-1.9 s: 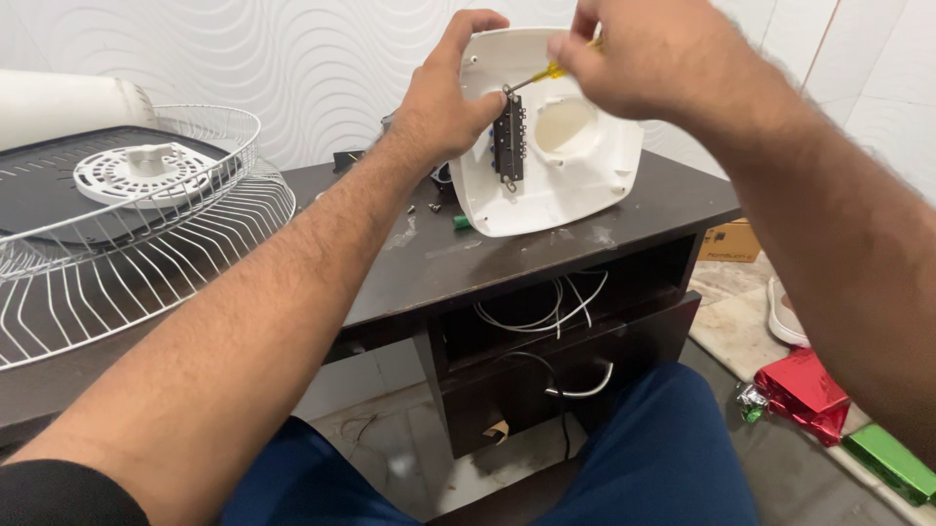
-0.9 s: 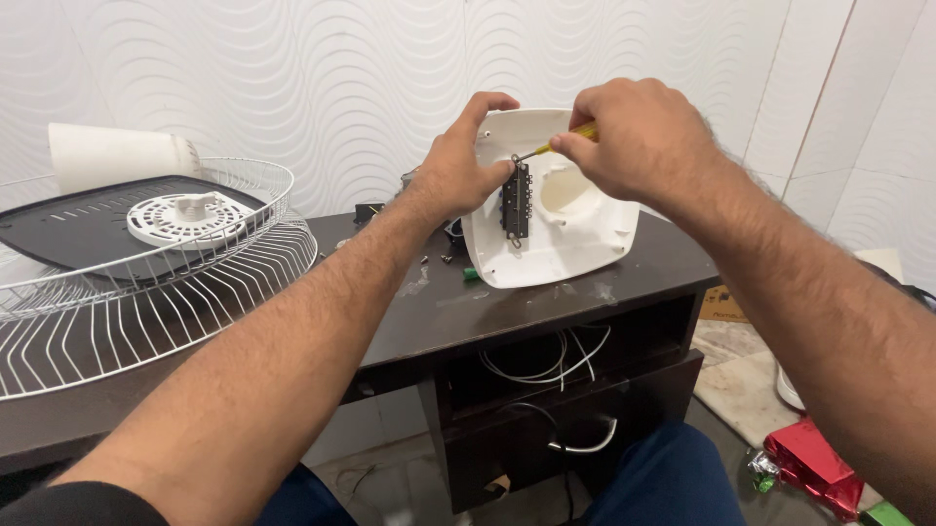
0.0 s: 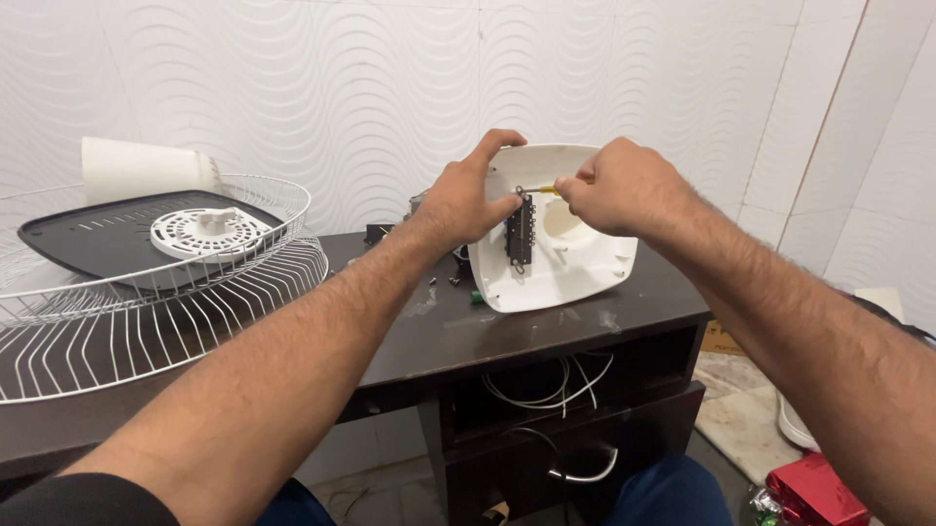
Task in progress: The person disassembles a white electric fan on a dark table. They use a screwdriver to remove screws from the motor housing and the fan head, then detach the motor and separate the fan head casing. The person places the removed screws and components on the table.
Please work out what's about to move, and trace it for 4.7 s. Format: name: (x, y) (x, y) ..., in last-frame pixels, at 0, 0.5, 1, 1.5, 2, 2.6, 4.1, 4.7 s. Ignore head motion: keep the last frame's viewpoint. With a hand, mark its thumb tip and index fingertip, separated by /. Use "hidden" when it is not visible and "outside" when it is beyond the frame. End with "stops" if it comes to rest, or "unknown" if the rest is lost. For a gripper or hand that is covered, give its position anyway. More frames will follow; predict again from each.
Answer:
white plastic fan base casing: (553, 228) (547, 236) (550, 230) (577, 201) stops
yellow-handled screwdriver: (550, 188) (535, 194) (548, 198) (546, 230) (543, 230) (543, 229) (546, 227) (563, 222)
small metal screw: (519, 190) (516, 191) (518, 190) (556, 163) stops
left hand: (516, 203)/(518, 145) (516, 204)/(514, 148) (519, 207)/(515, 142) (447, 231)/(448, 225) (446, 281)/(451, 277) (401, 253)/(410, 248) (485, 264)/(491, 261) (474, 262)/(473, 261)
right hand: (563, 185)/(582, 196) (546, 205)/(567, 206) (555, 195)/(567, 201) (554, 238)/(548, 234) (547, 242)/(541, 248) (548, 240)/(543, 246) (551, 239)/(547, 245) (569, 235)/(560, 241)

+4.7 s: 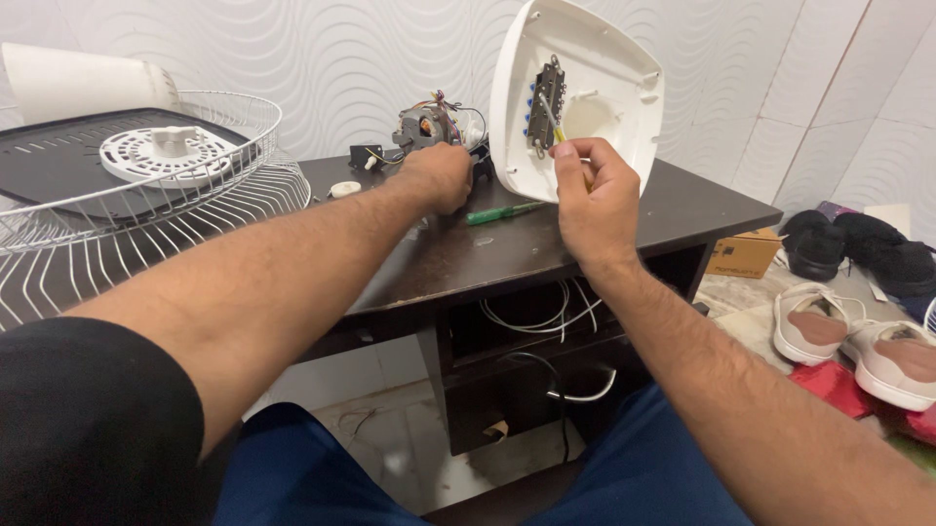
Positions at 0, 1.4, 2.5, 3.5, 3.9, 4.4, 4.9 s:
white plastic fan base casing: (576, 102) (576, 102) (576, 102) (576, 102) (576, 102) (576, 102) (565, 123)
yellow-handled screwdriver: (559, 134) (583, 124) (569, 111) (584, 148) (629, 113) (636, 127) (570, 163)
small metal screw: hidden hidden (537, 73) (558, 124) (549, 141) (538, 158) (530, 173)
left hand: (460, 188)/(459, 187) (469, 180)/(466, 175) (533, 74)/(538, 63) (551, 118)/(553, 112) (583, 105)/(591, 43) (531, 116)/(517, 22) (518, 166)/(525, 128)
right hand: (565, 149)/(554, 157) (583, 138)/(566, 152) (577, 124)/(559, 143) (586, 161)/(583, 142) (584, 121)/(584, 115) (588, 135)/(594, 134) (541, 171)/(542, 171)

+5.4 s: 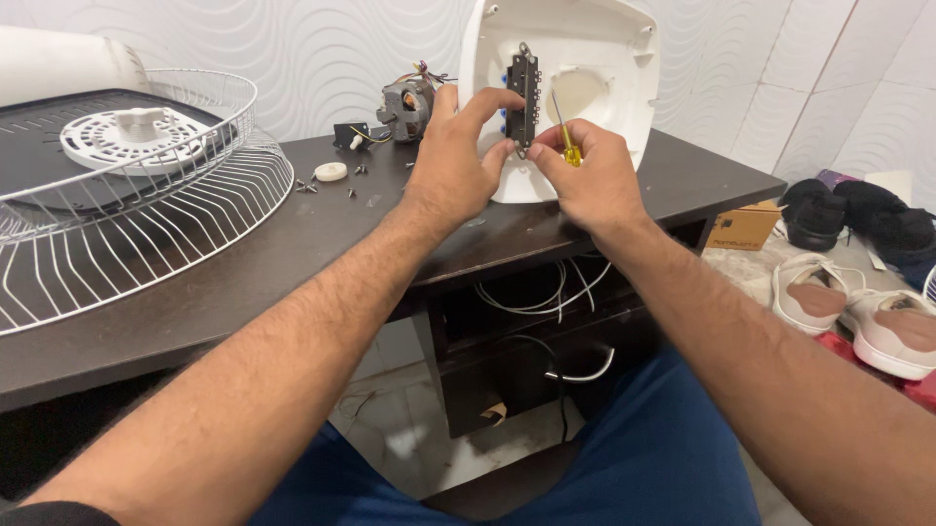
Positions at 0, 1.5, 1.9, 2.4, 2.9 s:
yellow-handled screwdriver: (567, 140) (577, 135) (566, 176) stops
right hand: (533, 149)/(538, 151) (551, 128)/(548, 148) (576, 189)/(576, 171) (568, 191)/(567, 174) (566, 193)/(565, 178)

